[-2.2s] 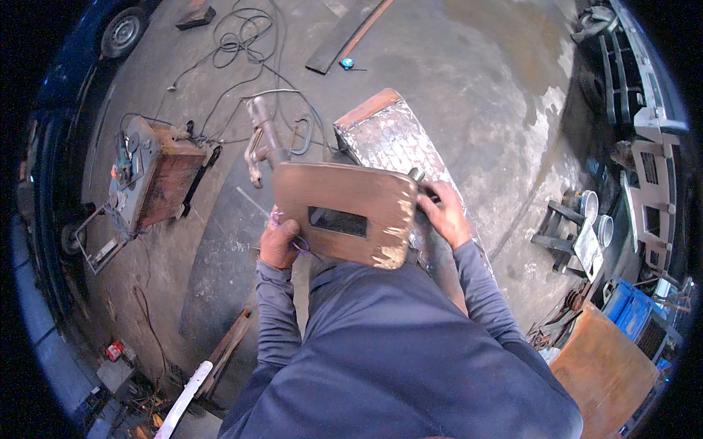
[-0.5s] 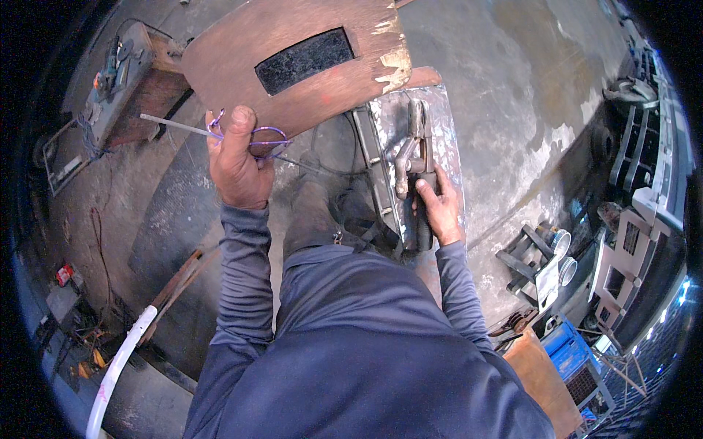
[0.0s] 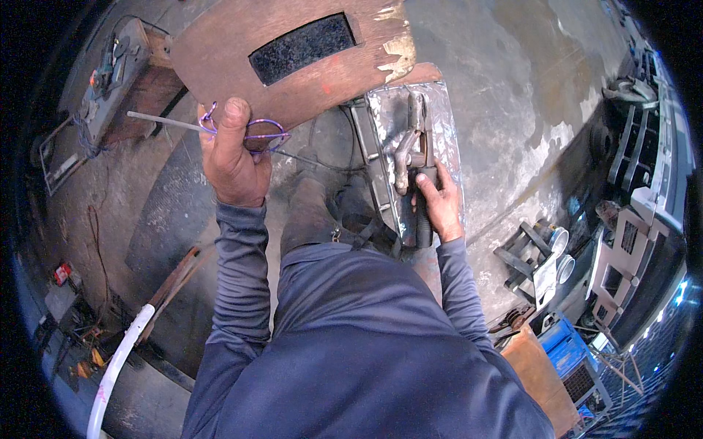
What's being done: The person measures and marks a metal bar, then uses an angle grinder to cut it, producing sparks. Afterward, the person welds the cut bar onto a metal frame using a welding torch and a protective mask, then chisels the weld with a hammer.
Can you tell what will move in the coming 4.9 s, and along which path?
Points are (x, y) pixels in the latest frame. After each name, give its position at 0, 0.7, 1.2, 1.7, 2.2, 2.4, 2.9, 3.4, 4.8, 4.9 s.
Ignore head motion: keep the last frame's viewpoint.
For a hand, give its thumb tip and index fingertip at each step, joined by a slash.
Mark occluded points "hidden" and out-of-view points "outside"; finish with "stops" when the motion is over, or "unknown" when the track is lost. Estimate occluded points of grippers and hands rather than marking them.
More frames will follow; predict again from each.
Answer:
wooden welding shield with dark window: (294, 53) (297, 53) (318, 60) (401, 105) (291, 59) (293, 59) (344, 76) (387, 105) stops
welding electrode holder: (417, 160) (417, 160) (417, 164) (422, 207) (417, 159) (417, 159) (417, 173) (419, 214) stops
thin grey welding rod: (200, 128) (203, 129) (206, 127) (264, 135) (185, 139) (190, 139) (207, 137) (239, 140) (222, 145) (221, 145)
left hand: (229, 98)/(230, 84) (236, 102)/(231, 80) (270, 112)/(248, 83) (331, 150)/(318, 104) (242, 119)/(231, 93) (246, 117)/(222, 93) (284, 130)/(255, 92) (309, 154)/(287, 102) (300, 164)/(278, 108) (300, 160)/(278, 101)
right hand: (418, 178)/(430, 160) (417, 178)/(430, 161) (415, 176)/(430, 159) (416, 176)/(419, 169) (415, 176)/(428, 159) (415, 177)/(428, 159) (413, 175)/(425, 160) (415, 179)/(414, 177) stops

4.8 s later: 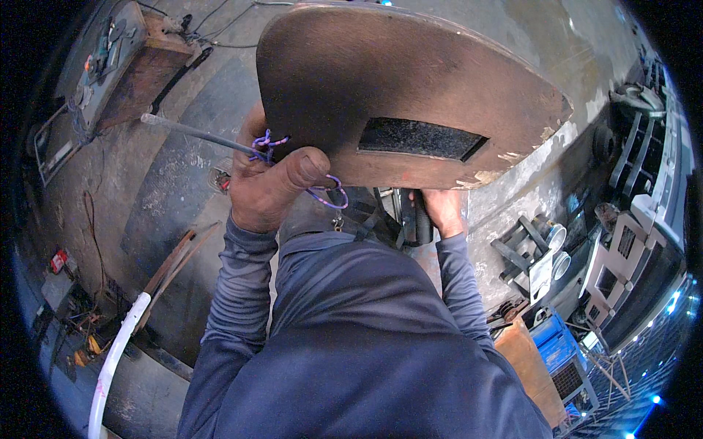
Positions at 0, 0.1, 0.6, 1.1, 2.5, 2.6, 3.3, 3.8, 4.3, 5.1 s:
wooden welding shield with dark window: (406, 104) (405, 102) (397, 94) (330, 180) (294, 157) (295, 158) (286, 151) (291, 149) (288, 150) (271, 133)
welding electrode holder: (423, 214) (422, 213) (422, 210) (359, 84) (229, 102) (230, 102) (223, 104) (233, 99) (233, 96) (247, 69)
ball-peen hammer: hidden hidden hidden (446, 202) (467, 104) (459, 105) (480, 88) (468, 109) (455, 101) (446, 202)
thin grey welding rod: (222, 142) (221, 141) (220, 132) (244, 151) (221, 174) (222, 175) (218, 176) (222, 170) (219, 171) (215, 162)
left hand: (310, 165)/(286, 99) (311, 160)/(286, 91) (307, 153)/(286, 87) (265, 168)/(280, 145) (241, 183)/(252, 159) (242, 183)/(253, 160) (236, 180)/(246, 159) (240, 178)/(252, 158) (239, 175)/(252, 155) (230, 159)/(256, 147)
right hand: (417, 180)/(418, 172) (420, 175)/(417, 172) (415, 173)/(414, 168) (360, 131)/(370, 111) (460, 105)/(471, 92) (453, 104)/(466, 89) (471, 92)/(484, 78) (466, 105)/(476, 94) (447, 104)/(457, 88) (438, 205)/(448, 188)

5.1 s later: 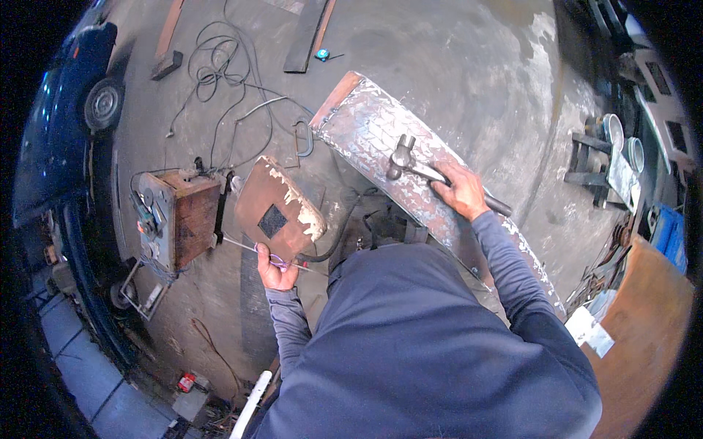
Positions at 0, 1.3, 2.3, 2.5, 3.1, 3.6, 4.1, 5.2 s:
wooden welding shield with dark window: (277, 212) (295, 187) (222, 158) (224, 157) (226, 155) (227, 154) (276, 146) (223, 156)
welding electrode holder: (235, 184) (407, 130) (398, 142) (397, 143) (395, 144) (396, 144) (427, 186) (397, 140)
thin grey welding rod: (250, 248) (239, 232) (205, 226) (205, 226) (206, 226) (204, 226) (223, 211) (200, 231)
left hand: (257, 242)/(275, 226) (268, 225)/(263, 210) (208, 202)/(212, 201) (208, 200)/(211, 195) (214, 205)/(213, 193) (218, 200)/(213, 188) (256, 198)/(252, 173) (221, 207)/(213, 196)
right hand: (437, 185)/(437, 165) (419, 158)/(424, 135) (405, 157)/(413, 136) (403, 158)/(411, 136) (400, 159)/(410, 137) (401, 159)/(411, 135) (407, 158)/(411, 159) (404, 153)/(408, 137)

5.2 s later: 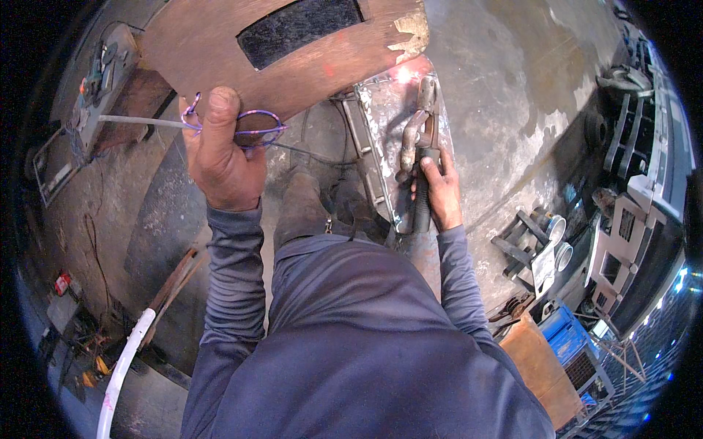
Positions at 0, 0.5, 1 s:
wooden welding shield with dark window: (288, 42) (297, 40) (341, 179)
welding electrode holder: (423, 145) (423, 143) (355, 68)
thin grey welding rod: (180, 125) (188, 122) (267, 133)
left hand: (233, 106)/(230, 84) (251, 107)/(242, 83) (283, 159)/(294, 158)
right hand: (426, 161)/(431, 147) (424, 163)/(431, 146) (342, 110)/(354, 97)

